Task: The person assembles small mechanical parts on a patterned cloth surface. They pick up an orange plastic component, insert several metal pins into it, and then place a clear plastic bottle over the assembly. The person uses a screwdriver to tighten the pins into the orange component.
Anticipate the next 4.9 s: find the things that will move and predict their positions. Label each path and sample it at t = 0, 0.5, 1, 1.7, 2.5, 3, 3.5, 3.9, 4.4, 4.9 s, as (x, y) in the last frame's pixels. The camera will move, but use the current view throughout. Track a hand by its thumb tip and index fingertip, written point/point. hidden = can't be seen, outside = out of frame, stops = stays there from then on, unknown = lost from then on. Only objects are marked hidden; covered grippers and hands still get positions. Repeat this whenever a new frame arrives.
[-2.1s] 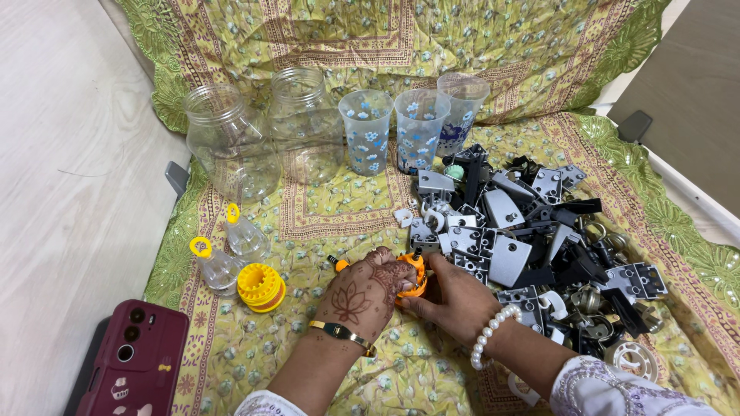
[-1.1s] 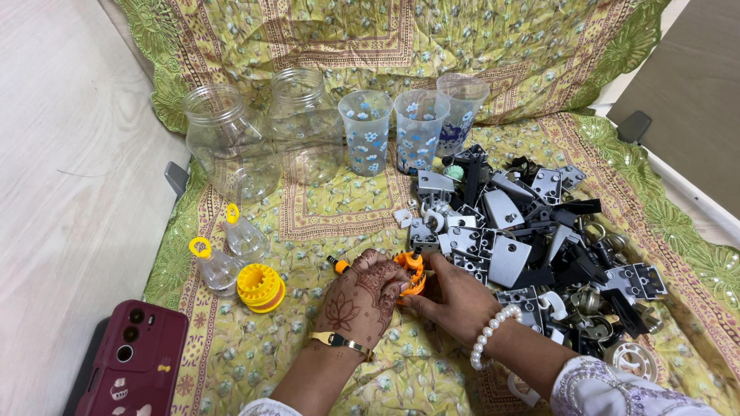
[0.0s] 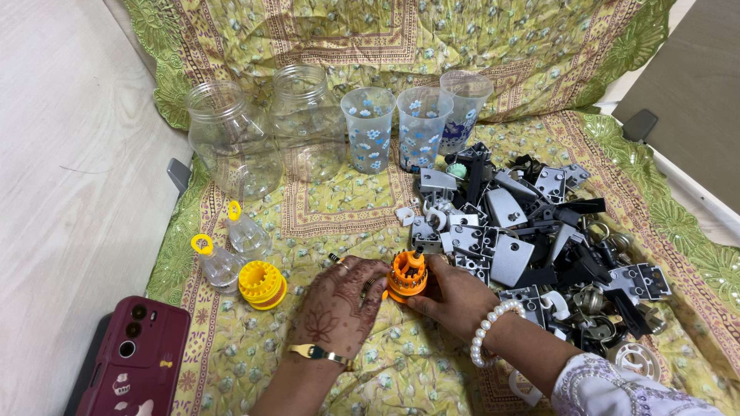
clear plastic cover with yellow loop: (245, 232) (242, 225) (240, 220) (379, 195) (387, 208) (407, 235) (403, 245) (408, 248) (411, 261) (415, 255)
left hand: (381, 284)/(381, 272) (295, 235)/(275, 202) (270, 242)/(245, 202) (383, 194)/(337, 124) (393, 200)/(360, 154) (419, 227)/(406, 185) (416, 238)/(404, 196) (421, 241)/(410, 201) (433, 266)/(427, 214) (434, 277)/(416, 223)
right hand: (412, 304)/(428, 269) (411, 305)/(429, 268) (413, 305)/(428, 268) (406, 300)/(432, 253) (407, 270)/(417, 257) (416, 276)/(414, 257) (412, 286)/(419, 251) (415, 291)/(426, 258) (417, 297)/(424, 264) (419, 308)/(422, 255)

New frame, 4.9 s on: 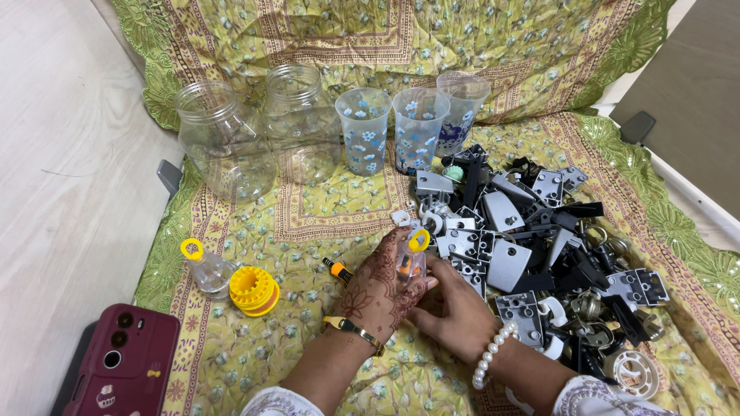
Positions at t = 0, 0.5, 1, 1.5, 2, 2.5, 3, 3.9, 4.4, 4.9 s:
left hand: (430, 284)/(412, 228) (420, 297)/(399, 254) (423, 299)/(402, 261) (421, 297)/(402, 259) (421, 300)/(396, 258) (420, 305)/(403, 268) (424, 305)/(397, 263) stops
right hand: (414, 315)/(417, 260) (397, 300)/(418, 259) (404, 300)/(407, 257) (396, 301)/(418, 254) (413, 301)/(410, 257) (405, 307)/(423, 259) (424, 301)/(408, 258) (411, 305)/(412, 256) stops

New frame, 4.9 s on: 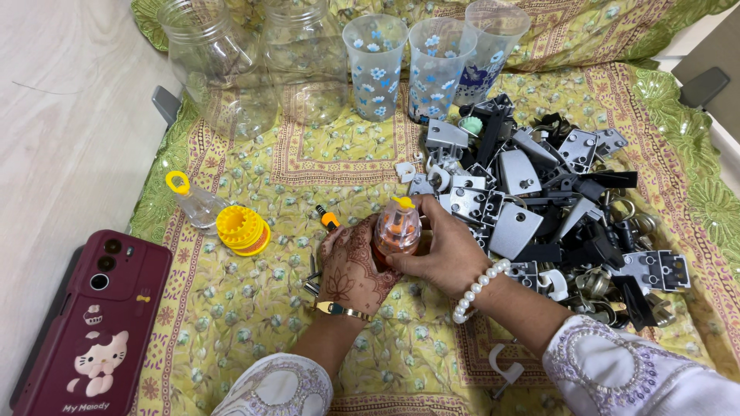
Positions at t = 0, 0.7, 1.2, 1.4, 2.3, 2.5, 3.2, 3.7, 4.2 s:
right hand: (389, 262)/(403, 213) (394, 262)/(393, 205) (380, 257)/(404, 205) (385, 264)/(398, 205) (393, 264)/(407, 197) (402, 260)/(397, 214) (395, 260)/(406, 200) (387, 257)/(404, 220) (400, 261)/(391, 216)

